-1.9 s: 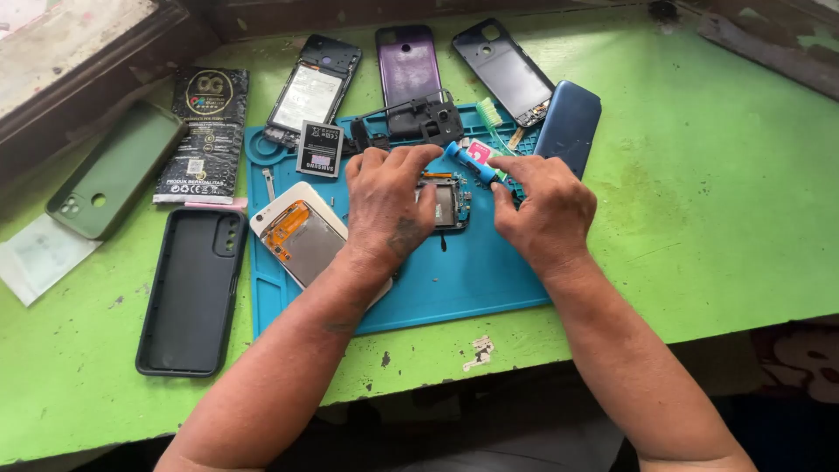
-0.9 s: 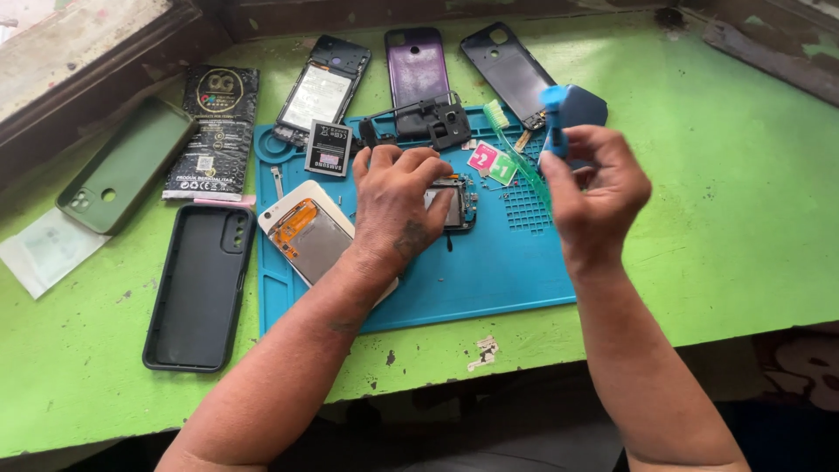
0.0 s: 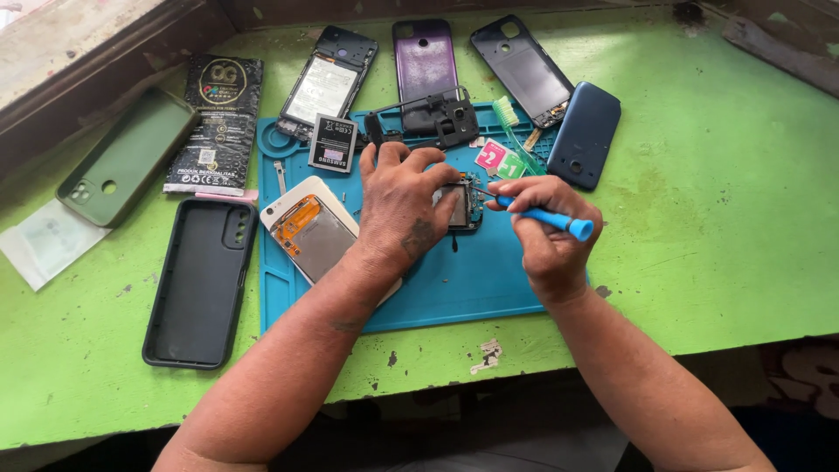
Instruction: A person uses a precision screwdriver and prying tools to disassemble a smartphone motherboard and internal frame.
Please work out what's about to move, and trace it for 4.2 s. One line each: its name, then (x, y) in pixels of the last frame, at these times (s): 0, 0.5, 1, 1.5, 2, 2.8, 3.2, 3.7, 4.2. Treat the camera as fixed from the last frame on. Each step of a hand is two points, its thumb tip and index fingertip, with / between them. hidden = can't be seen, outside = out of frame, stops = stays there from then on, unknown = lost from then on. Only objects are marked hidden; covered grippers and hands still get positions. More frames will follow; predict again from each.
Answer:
blue precision screwdriver: (532, 214) (529, 238) (524, 234) stops
left hand: (452, 194)/(454, 182) (454, 193)/(458, 180) (454, 193)/(459, 182) (455, 194)/(460, 181) (455, 193)/(461, 181) (456, 193)/(462, 174) (458, 196)/(456, 173) (457, 197)/(458, 174) (470, 208)/(465, 175)
right hand: (511, 210)/(512, 215) (508, 220)/(500, 239) (508, 218)/(497, 236) (507, 218)/(492, 233) stops

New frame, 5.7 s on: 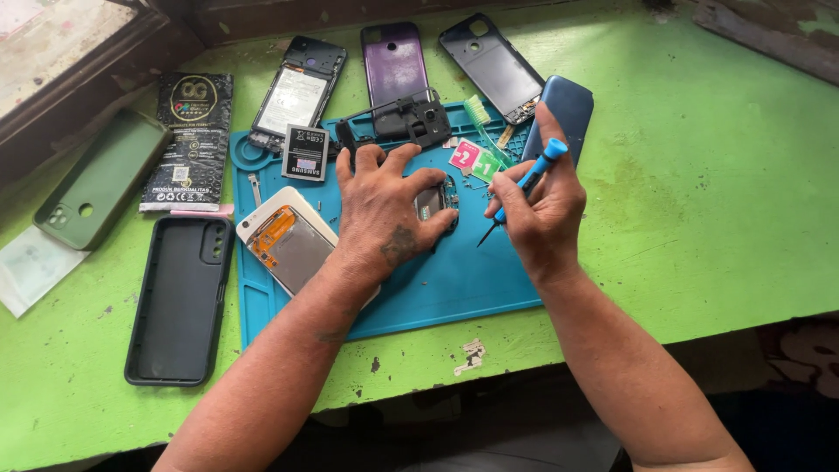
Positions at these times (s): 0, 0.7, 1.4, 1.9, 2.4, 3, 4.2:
blue precision screwdriver: (523, 187) (501, 178) (484, 198) (487, 200) hidden hidden hidden
right hand: (498, 172)/(538, 112) (485, 177)/(527, 103) (471, 197)/(467, 141) (472, 199)/(462, 158) (485, 197)/(468, 166) (476, 201)/(467, 184) (466, 205)/(459, 200)

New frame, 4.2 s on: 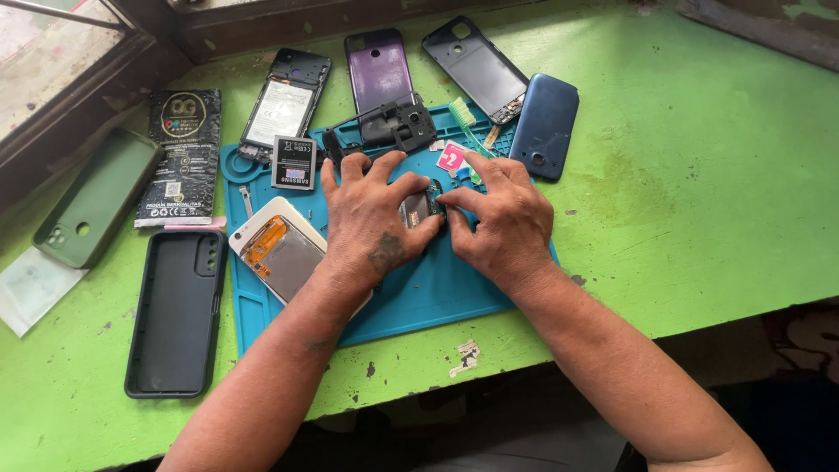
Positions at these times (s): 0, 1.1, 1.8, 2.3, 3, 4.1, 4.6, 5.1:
left hand: (437, 218)/(424, 189) (439, 225)/(423, 180) (441, 225)/(425, 192) (440, 223)/(428, 192) (427, 224)/(426, 190) (438, 223)/(427, 188) (427, 246)/(413, 179) (430, 241)/(412, 177)

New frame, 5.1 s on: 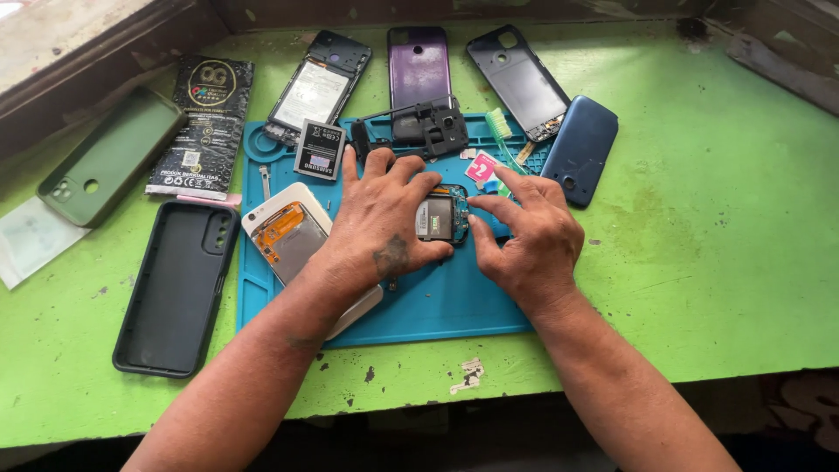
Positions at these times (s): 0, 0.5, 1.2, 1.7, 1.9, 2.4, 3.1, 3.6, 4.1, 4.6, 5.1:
smartphone internal frame with metal plate and circuit board: (427, 216) (425, 218) (439, 223) (461, 199) (466, 192) (457, 149) (407, 135) (416, 144) (421, 135) stops
left hand: (447, 251)/(437, 183) (442, 250)/(437, 189) (453, 261)/(468, 185) (438, 230)/(442, 144) (434, 222)/(437, 137) (434, 180)/(426, 178) (417, 172)/(411, 144) (418, 182)/(417, 140) (424, 182)/(390, 109) (426, 184)/(388, 109) (424, 188)/(382, 109)
right hand: (477, 216)/(473, 203) (489, 202)/(483, 176) (481, 213)/(491, 147) (509, 201)/(534, 134) (517, 197)/(549, 130) (512, 178)/(562, 119) (462, 172)/(469, 112) (456, 188)/(457, 110) (450, 190)/(462, 115) (456, 190)/(460, 119) (452, 192)/(454, 125)

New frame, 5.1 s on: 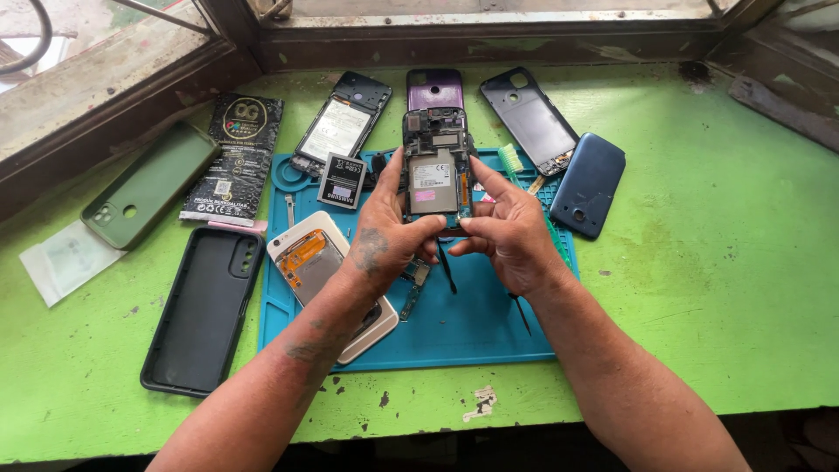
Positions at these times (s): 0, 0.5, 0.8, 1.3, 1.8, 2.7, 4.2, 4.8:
smartphone internal frame with metal plate and circuit board: (437, 172) (436, 172) (435, 171) (437, 168) (431, 170) (400, 163) (426, 195) (427, 193)
left hand: (441, 220)/(403, 145) (441, 223)/(402, 144) (437, 222)/(396, 144) (443, 223)/(401, 141) (445, 220)/(391, 146) (435, 208)/(392, 170) (387, 176)/(377, 161) (386, 184)/(375, 170)
right hand: (467, 223)/(470, 159) (471, 221)/(469, 159) (469, 218)/(468, 160) (467, 222)/(467, 156) (461, 224)/(464, 156) (452, 218)/(458, 169) (492, 199)/(495, 140) (487, 195)/(485, 155)

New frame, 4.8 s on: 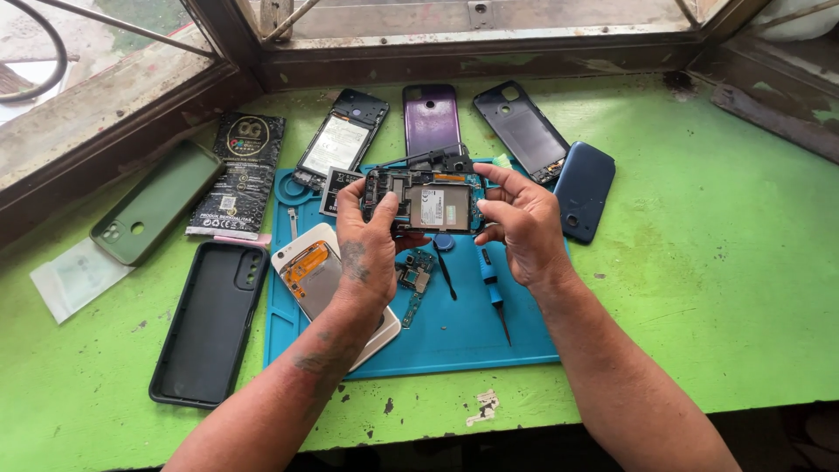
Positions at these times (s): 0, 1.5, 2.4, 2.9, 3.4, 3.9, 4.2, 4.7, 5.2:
smartphone internal frame with metal plate and circuit board: (425, 203) (429, 263) (423, 291) (428, 289) (437, 290) (433, 282) (441, 282) stops
left hand: (385, 195)/(374, 182) (435, 231)/(444, 209) (436, 247)/(453, 230) (438, 245)/(454, 227) (442, 243)/(455, 223) (437, 232)/(447, 207) (440, 235)/(454, 209) (441, 230)/(454, 205) (450, 229)/(459, 219)
right hand: (483, 203)/(479, 165) (466, 239)/(458, 175) (467, 251)/(445, 185) (463, 245)/(439, 195) (468, 239)/(450, 185) (462, 239)/(439, 195) (465, 238)/(447, 187) (465, 238)/(449, 179) (464, 241)/(447, 179)

